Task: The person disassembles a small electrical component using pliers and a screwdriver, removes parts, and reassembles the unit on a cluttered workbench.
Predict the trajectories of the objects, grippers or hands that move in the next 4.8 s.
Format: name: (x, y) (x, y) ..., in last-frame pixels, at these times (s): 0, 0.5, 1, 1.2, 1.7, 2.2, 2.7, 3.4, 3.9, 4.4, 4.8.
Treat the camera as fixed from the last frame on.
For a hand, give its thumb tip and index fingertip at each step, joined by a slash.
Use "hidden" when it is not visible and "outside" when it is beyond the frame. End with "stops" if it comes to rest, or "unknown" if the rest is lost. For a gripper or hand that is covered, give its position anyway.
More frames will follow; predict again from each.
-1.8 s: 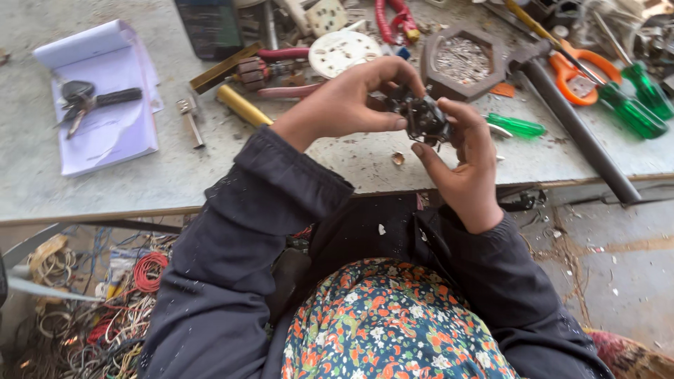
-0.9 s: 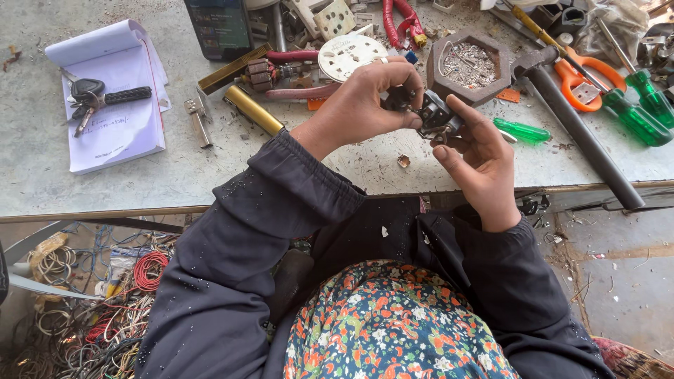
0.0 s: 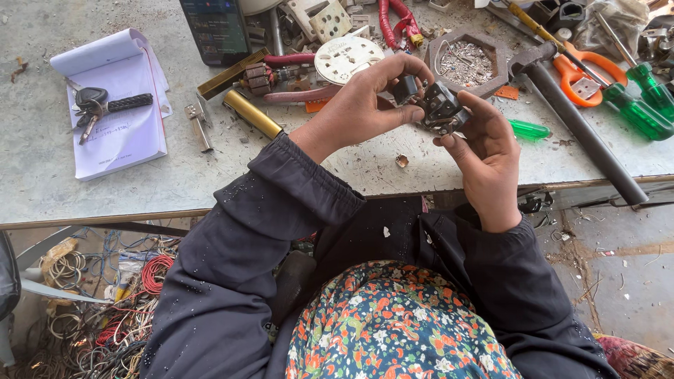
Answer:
black electrical switch component: (434, 104) (442, 104) (432, 103) (417, 99) (397, 93) (396, 95) (403, 86) (416, 124) (421, 129) (415, 115) (341, 38)
left hand: (423, 119)/(427, 82) (427, 141)/(428, 61) (428, 135)/(433, 54) (405, 103)/(421, 40) (387, 61)/(417, 47) (413, 122)/(423, 66) (418, 102)/(422, 42) (421, 112)/(435, 82) (431, 144)/(444, 101) (425, 132)/(436, 75) (331, 19)/(342, 3)
right hand: (442, 138)/(461, 96) (442, 138)/(468, 103) (425, 150)/(447, 112) (430, 145)/(448, 111) (430, 144)/(440, 118) (426, 143)/(428, 128) (427, 139)/(433, 119) (429, 148)/(434, 120) (431, 152)/(442, 147) (432, 144)/(437, 137) (425, 146)/(422, 138)

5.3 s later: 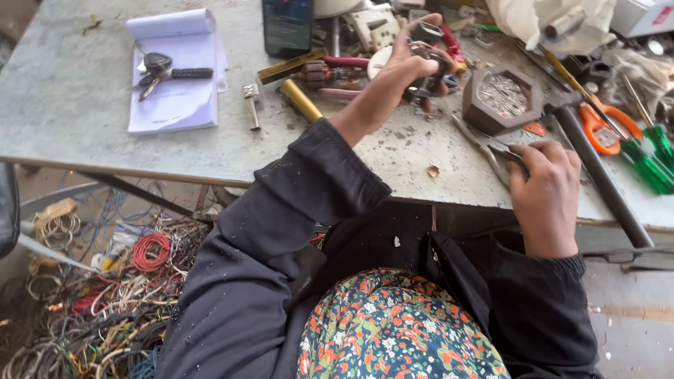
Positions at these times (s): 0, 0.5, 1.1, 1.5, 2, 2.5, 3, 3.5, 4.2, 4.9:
black electrical switch component: (428, 61) (440, 111) (441, 88) (456, 152) (501, 224) (499, 216) (498, 213) (497, 219) (485, 212) (476, 211)
silver long-nose pliers: (491, 151) (502, 155) (587, 225) (515, 330) outside outside outside outside (504, 312) (506, 298)
left hand: (428, 70)/(430, 14) (446, 117)/(473, 80) (445, 88)/(462, 47) (455, 124)/(490, 109) (509, 211)/(540, 195) (506, 234)/(534, 204) (511, 235)/(533, 200) (511, 243)/(532, 207) (506, 233)/(513, 193) (500, 242)/(498, 175)
right hand: (511, 165)/(513, 151) (529, 161)/(530, 157) (550, 226)/(558, 205) (453, 309)/(440, 273) (491, 347)/(453, 298) (547, 320)/(452, 300) (515, 338)/(456, 301) (489, 328)/(456, 301) (462, 284)/(461, 257) (464, 270)/(469, 253)

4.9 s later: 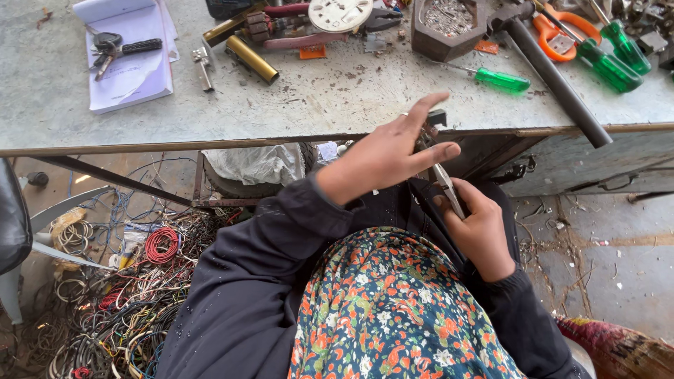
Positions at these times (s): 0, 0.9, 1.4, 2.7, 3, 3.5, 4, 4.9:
black electrical switch component: (430, 131) (421, 148) (407, 142) (430, 148) (432, 151) (432, 150) (429, 148) (421, 140)
silver long-nose pliers: (447, 187) (441, 193) (432, 187) (418, 206) (419, 209) (418, 212) (420, 206) (432, 182)
left hand: (455, 154)/(446, 93) (450, 152)/(434, 153) (420, 94)/(429, 149) (417, 117)/(456, 154) (435, 133)/(458, 158) (442, 147)/(458, 168) (447, 150)/(446, 174) (448, 144)/(408, 147)
right hand: (438, 199)/(442, 183) (438, 204)/(441, 187) (436, 203)/(436, 184) (422, 222)/(395, 205) (422, 222)/(393, 207) (425, 225)/(390, 213) (422, 219)/(391, 217) (436, 201)/(434, 180)

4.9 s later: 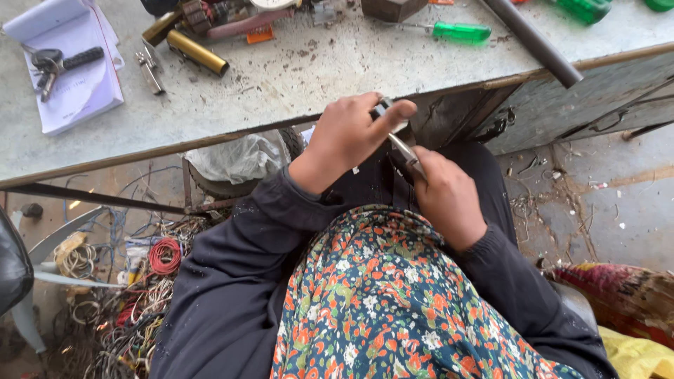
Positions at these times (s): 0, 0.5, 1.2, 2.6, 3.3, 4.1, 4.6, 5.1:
black electrical switch component: (388, 116) (375, 125) (371, 85) (351, 73) (337, 81) stops
silver long-nose pliers: (409, 158) (408, 177) (431, 153) (408, 42) (412, 52) stops
left hand: (414, 117)/(377, 125) (340, 62)/(401, 111) (379, 111)/(372, 57) (345, 80)/(335, 74) (341, 121)/(341, 107) (355, 154)/(333, 126) (341, 293)/(426, 274) (344, 201)/(354, 215)
right hand: (414, 177)/(410, 155) (406, 194)/(385, 180) (424, 169)/(407, 155) (419, 60)/(421, 35) (433, 60)/(433, 56) (447, 74)/(443, 65) (466, 58)/(458, 51) (422, 168)/(421, 156)

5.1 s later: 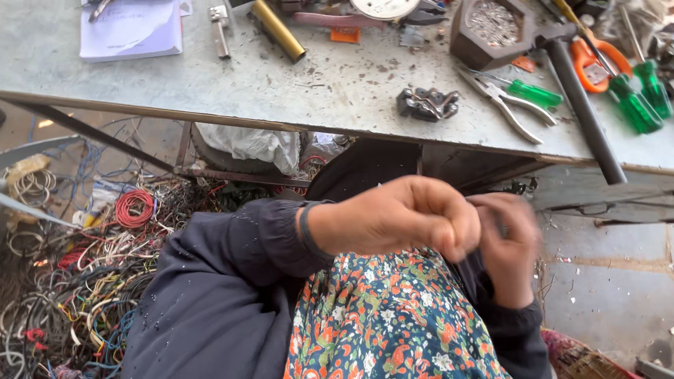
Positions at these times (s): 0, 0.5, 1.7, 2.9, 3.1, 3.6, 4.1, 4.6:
left hand: (447, 238)/(445, 252) (403, 203)/(381, 237) (436, 282)/(442, 288) (431, 261)/(432, 279) (433, 262)/(430, 277) (436, 259)/(433, 272) (437, 256)/(431, 269) (451, 213)/(439, 230)
right hand: (473, 210)/(476, 198) (408, 255)/(412, 234) (461, 280)/(450, 276) (435, 280)/(441, 271) (433, 280)/(452, 269) (438, 276)/(441, 272) (439, 274)/(449, 265) (453, 251)/(455, 236)

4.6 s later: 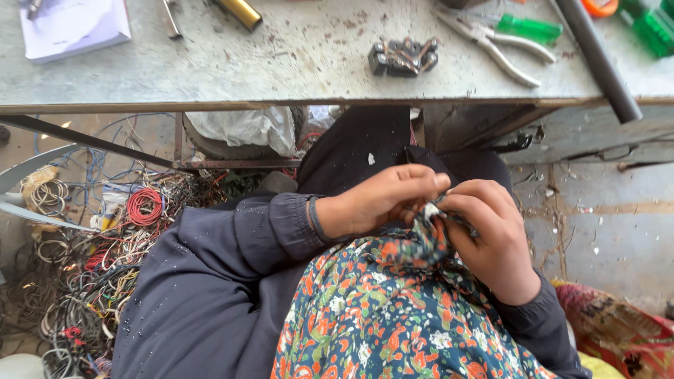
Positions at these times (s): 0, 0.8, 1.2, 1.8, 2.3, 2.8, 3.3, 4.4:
black electrical switch component: (403, 57) (403, 57) (403, 57) (433, 45) (417, 54) (417, 63) (421, 52) (408, 34)
large green-handled screwdriver with steel shaft: outside outside outside outside outside (650, 23) (654, 16) (519, 81)
left hand: (441, 178)/(430, 198) (419, 170)/(428, 173) (417, 128)/(410, 133) (418, 65)/(423, 47) (412, 50)/(431, 31) (410, 83)/(431, 46) (425, 69)/(445, 30) (432, 48)/outside
right hand: (446, 219)/(446, 203) (440, 219)/(444, 189) (447, 210)/(444, 182) (447, 199)/(448, 170) (648, 70)/(655, 65) (628, 80)/(648, 72) (664, 55)/outside (534, 117)/(547, 96)

